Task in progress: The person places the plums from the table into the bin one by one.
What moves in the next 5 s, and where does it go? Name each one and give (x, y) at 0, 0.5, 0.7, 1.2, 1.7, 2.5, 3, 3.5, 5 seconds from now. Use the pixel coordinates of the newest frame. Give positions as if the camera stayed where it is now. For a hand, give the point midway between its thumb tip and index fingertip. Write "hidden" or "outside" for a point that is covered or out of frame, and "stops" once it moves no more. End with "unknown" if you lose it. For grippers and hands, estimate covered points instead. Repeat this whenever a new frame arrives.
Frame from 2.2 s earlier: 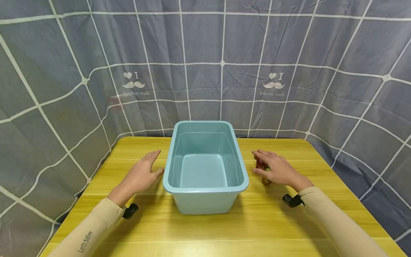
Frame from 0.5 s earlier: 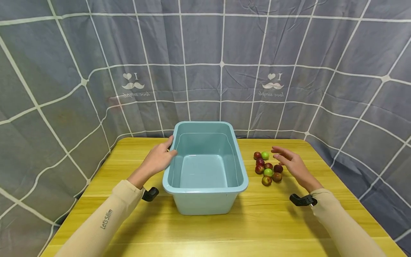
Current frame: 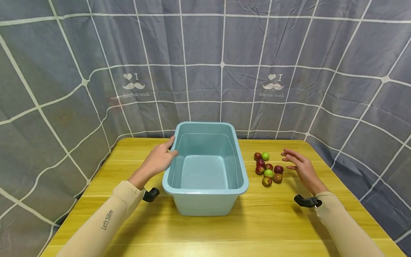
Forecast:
right hand: (283, 152) (285, 158) (285, 160) (282, 163) (279, 165) (277, 167) (277, 168) (277, 168) (279, 164)

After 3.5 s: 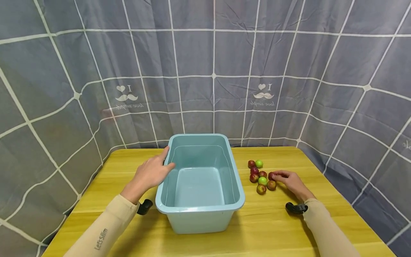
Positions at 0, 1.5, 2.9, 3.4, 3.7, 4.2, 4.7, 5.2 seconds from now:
dark red plum: (272, 176) (274, 171) (260, 149) (246, 138) (238, 132) (220, 129) (205, 132) (194, 145)
right hand: (270, 174) (273, 171) (260, 149) (245, 138) (237, 132) (218, 127) (203, 133) (191, 146)

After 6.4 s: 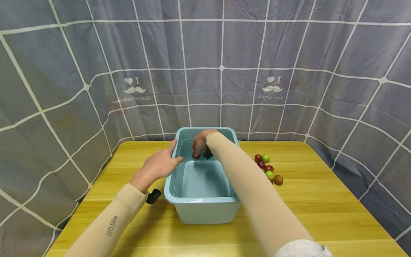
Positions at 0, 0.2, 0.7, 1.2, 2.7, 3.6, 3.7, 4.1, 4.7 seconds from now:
dark red plum: (196, 155) (196, 156) (196, 158) (211, 160) stops
right hand: (193, 156) (192, 156) (194, 159) (193, 158) (213, 144) (247, 140) (251, 141) (264, 145) (276, 154)

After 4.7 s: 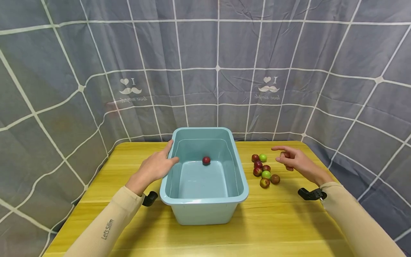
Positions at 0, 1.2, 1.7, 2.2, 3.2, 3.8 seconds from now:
right hand: (273, 154) (277, 174) (276, 176) stops

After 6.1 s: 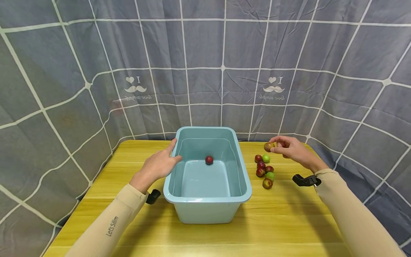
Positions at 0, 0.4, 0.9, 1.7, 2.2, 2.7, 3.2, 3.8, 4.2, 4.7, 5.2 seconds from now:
red and yellow plum: (269, 147) (261, 139) (243, 134) (219, 136) (212, 144) (217, 154) (213, 167) stops
right hand: (269, 146) (259, 140) (242, 135) (217, 139) (211, 146) (218, 153) (220, 152) (214, 151) (220, 146) (236, 140) (252, 143)

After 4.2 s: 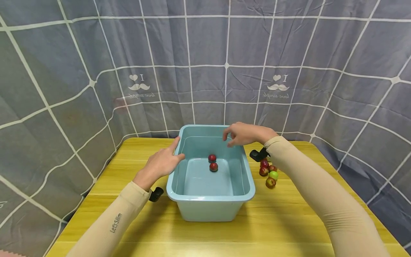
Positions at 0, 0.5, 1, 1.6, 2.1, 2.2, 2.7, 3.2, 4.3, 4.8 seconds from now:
right hand: (223, 145) (240, 139) (256, 142) (270, 154) (274, 167) (275, 168) (275, 174) stops

